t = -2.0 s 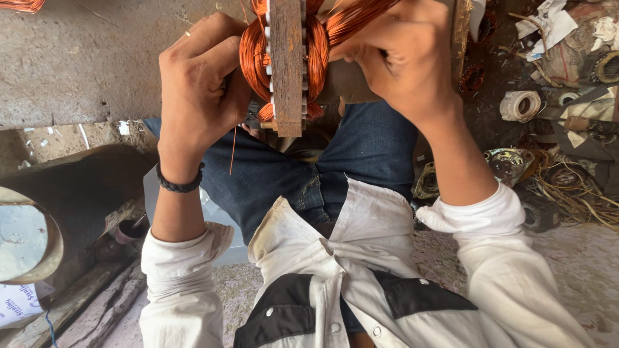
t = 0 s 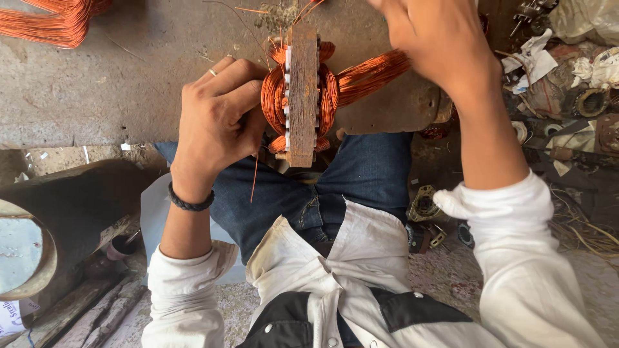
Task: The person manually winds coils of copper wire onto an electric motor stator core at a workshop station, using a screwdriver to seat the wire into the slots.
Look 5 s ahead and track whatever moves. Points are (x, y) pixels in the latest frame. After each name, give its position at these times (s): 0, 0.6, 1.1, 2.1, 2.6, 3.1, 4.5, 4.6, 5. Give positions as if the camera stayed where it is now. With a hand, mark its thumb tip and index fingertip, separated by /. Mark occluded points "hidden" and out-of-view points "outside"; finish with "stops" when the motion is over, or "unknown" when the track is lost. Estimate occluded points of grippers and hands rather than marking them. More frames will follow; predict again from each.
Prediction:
stator core with copper windings: (302, 97) (300, 95) (298, 97) (295, 92) (301, 91) (297, 98) (313, 223) (314, 204) (324, 107)
copper wire coil loop: (371, 75) (371, 74) (369, 75) (366, 69) (370, 63) (366, 75) (369, 194) (371, 170) (382, 81)
small white insulation paper piece: hidden (390, 87) (380, 131) hidden hidden hidden hidden hidden hidden
left hand: (266, 105)/(275, 90) (267, 102)/(273, 90) (264, 105)/(271, 90) (264, 104)/(269, 90) (265, 100)/(270, 90) (266, 108)/(269, 91) (276, 214)/(287, 195) (272, 197)/(280, 177) (279, 119)/(273, 105)
right hand: (397, 7)/(395, 7) (394, 112)/(389, 99) (391, 128)/(384, 120) (327, 104)/(334, 95) (325, 108)/(338, 88) (334, 105)/(337, 101) (335, 195)/(349, 202) (340, 170)/(351, 181) (350, 92)/(347, 99)

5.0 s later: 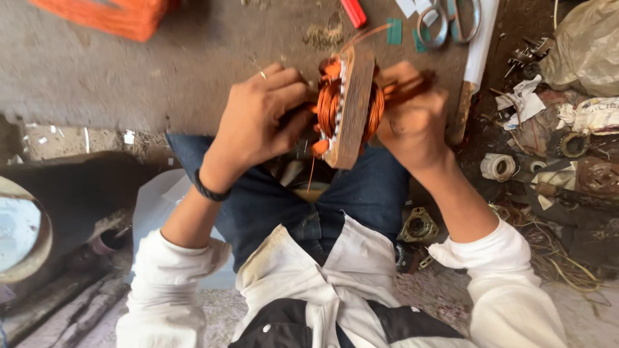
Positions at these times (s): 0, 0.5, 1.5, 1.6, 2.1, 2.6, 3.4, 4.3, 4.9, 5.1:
stator core with copper windings: (352, 108) (329, 92) (312, 77) (305, 79) (307, 74) (306, 76) (306, 82) stops
copper wire coil loop: (408, 89) (389, 75) (351, 63) (352, 62) (348, 92) (344, 138) (350, 146) (345, 149) (351, 155) (347, 146)
left hand: (309, 117)/(306, 103) (293, 102)/(293, 85) (280, 94)/(289, 81) (279, 90)/(289, 78) (280, 84)/(283, 83) (279, 82)/(269, 76) (266, 87)/(262, 79) (274, 94)/(275, 79) (275, 96)/(279, 77) (276, 92)/(272, 77)
right hand: (377, 97)/(373, 103) (348, 130)/(351, 125) (322, 93)/(316, 99) (333, 97)/(332, 106) (328, 78)/(347, 38) (337, 85)/(338, 80) (331, 92)/(338, 90) (327, 100)/(333, 97) (332, 98)/(335, 98) (330, 96)/(331, 92)

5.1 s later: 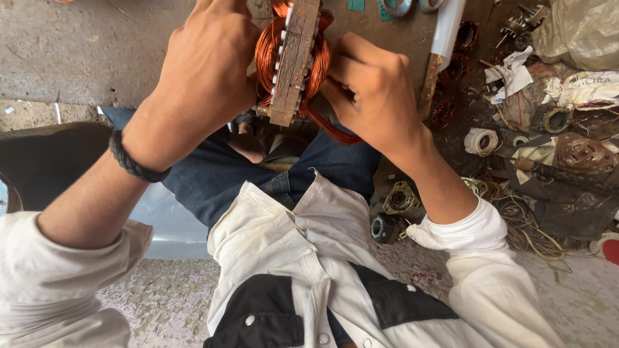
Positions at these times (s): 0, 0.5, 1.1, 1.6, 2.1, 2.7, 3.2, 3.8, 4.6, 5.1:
stator core with copper windings: (294, 58) (297, 59) (299, 62) (304, 61) (303, 60) (308, 62) (315, 64) (320, 60) (326, 61) (327, 60)
copper wire coil loop: (339, 133) (344, 145) (346, 144) (347, 145) (342, 148) (342, 150) (342, 152) (349, 143) (356, 150) (358, 149)
left hand: (263, 68)/(259, 51) (267, 72)/(272, 44) (262, 71)/(269, 46) (264, 72)/(273, 43) (269, 62)/(280, 30) (271, 62)/(275, 39) (269, 60)/(266, 46) (271, 57)/(258, 52) (269, 54)/(264, 51) (269, 52)/(266, 51)
right hand: (322, 77)/(324, 72) (330, 73)/(331, 70) (332, 72)/(334, 67) (331, 70)/(332, 68) (330, 74)/(341, 71) (324, 81)/(330, 80) (323, 95)/(326, 87) (320, 106)/(321, 86) (321, 110)/(327, 86) (321, 108)/(321, 83)

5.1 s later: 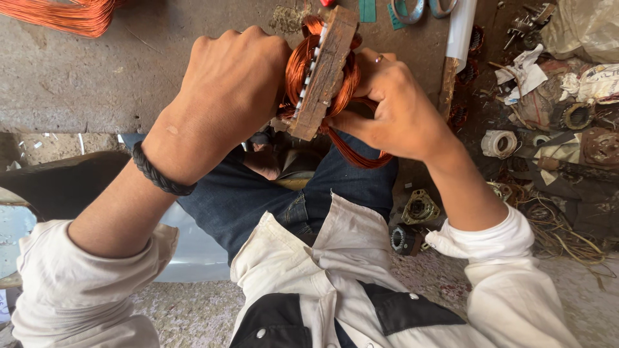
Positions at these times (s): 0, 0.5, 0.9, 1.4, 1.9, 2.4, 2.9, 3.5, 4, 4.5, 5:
stator core with copper windings: (324, 74) (326, 71) (328, 72) (326, 71) (322, 70) (325, 69) (316, 56) (307, 85) (312, 93) (315, 95) (317, 89)
copper wire coil loop: (360, 159) (361, 158) (373, 156) (367, 159) (370, 157) (361, 154) (353, 139) (380, 79) (377, 74) (374, 72) (391, 72)
left hand: (269, 71)/(265, 71) (269, 70)/(265, 70) (273, 67)/(270, 67) (272, 69)/(267, 70) (284, 76)/(289, 66) (285, 72)/(300, 63) (290, 88)/(299, 59) (294, 75)/(275, 42) (283, 88)/(289, 49) (292, 84)/(295, 48) (303, 85)/(303, 46)
right hand: (321, 122)/(319, 98) (326, 122)/(326, 106) (371, 82)/(375, 77) (341, 92)/(345, 83) (342, 90)/(357, 72) (351, 94)/(359, 96) (319, 92)/(317, 95) (419, 87)/(417, 76) (393, 48)/(388, 93) (401, 54)/(403, 88) (355, 110)/(357, 113)

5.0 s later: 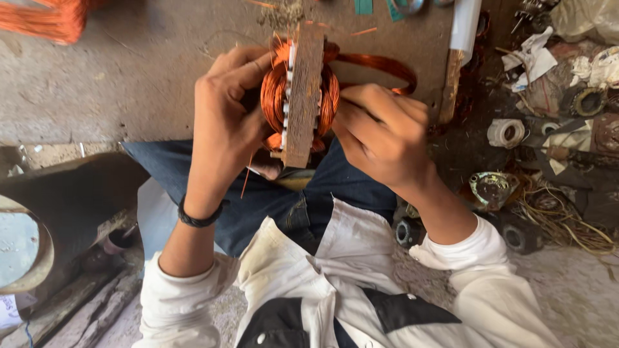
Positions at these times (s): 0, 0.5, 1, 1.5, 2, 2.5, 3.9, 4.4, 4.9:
copper wire coil loop: (379, 73) (379, 73) (377, 73) (376, 71) (370, 72) (360, 99) (336, 96) (333, 91) (329, 90)
left hand: (289, 92)/(286, 52) (276, 90)/(281, 56) (277, 85)/(278, 56) (283, 93)/(281, 52) (288, 93)/(286, 55) (290, 86)/(284, 57) (264, 81)/(269, 82) (273, 105)/(281, 92) (270, 98)/(283, 77)
right hand: (344, 114)/(346, 118) (338, 103)/(341, 102) (339, 118)/(346, 120) (395, 109)/(375, 70) (408, 80)/(402, 50) (351, 106)/(341, 117) (340, 88)/(352, 101) (349, 96)/(348, 105) (339, 94)/(341, 97)

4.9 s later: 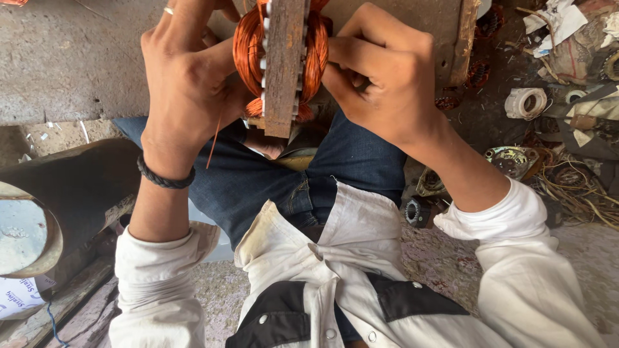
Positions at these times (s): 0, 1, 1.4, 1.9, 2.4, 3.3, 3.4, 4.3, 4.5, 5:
stator core with copper windings: (284, 56) (292, 58) (291, 58) (291, 65) (288, 57) (302, 66) (297, 62) (284, 63) (291, 65) (296, 65)
copper wire coil loop: (320, 53) (330, 57) (330, 54) (330, 62) (324, 57) (336, 65) (332, 62) (315, 65) (321, 65) (327, 64)
small white insulation paper piece: hidden hidden hidden hidden hidden hidden hidden hidden (372, 63) (385, 99)
left hand: (256, 66)/(266, 39) (245, 60)/(258, 46) (254, 67)/(257, 54) (248, 62)/(258, 48) (251, 68)/(250, 58) (260, 75)/(263, 67) (264, 90)/(260, 80) (288, 135)/(260, 91) (292, 141)/(261, 93) (309, 145)/(263, 92)
right hand: (333, 58)/(334, 62) (335, 56)/(345, 66) (340, 66)/(340, 68) (340, 65)/(345, 77) (334, 59)/(337, 68) (353, 83)/(357, 96) (347, 83)/(352, 94) unknown

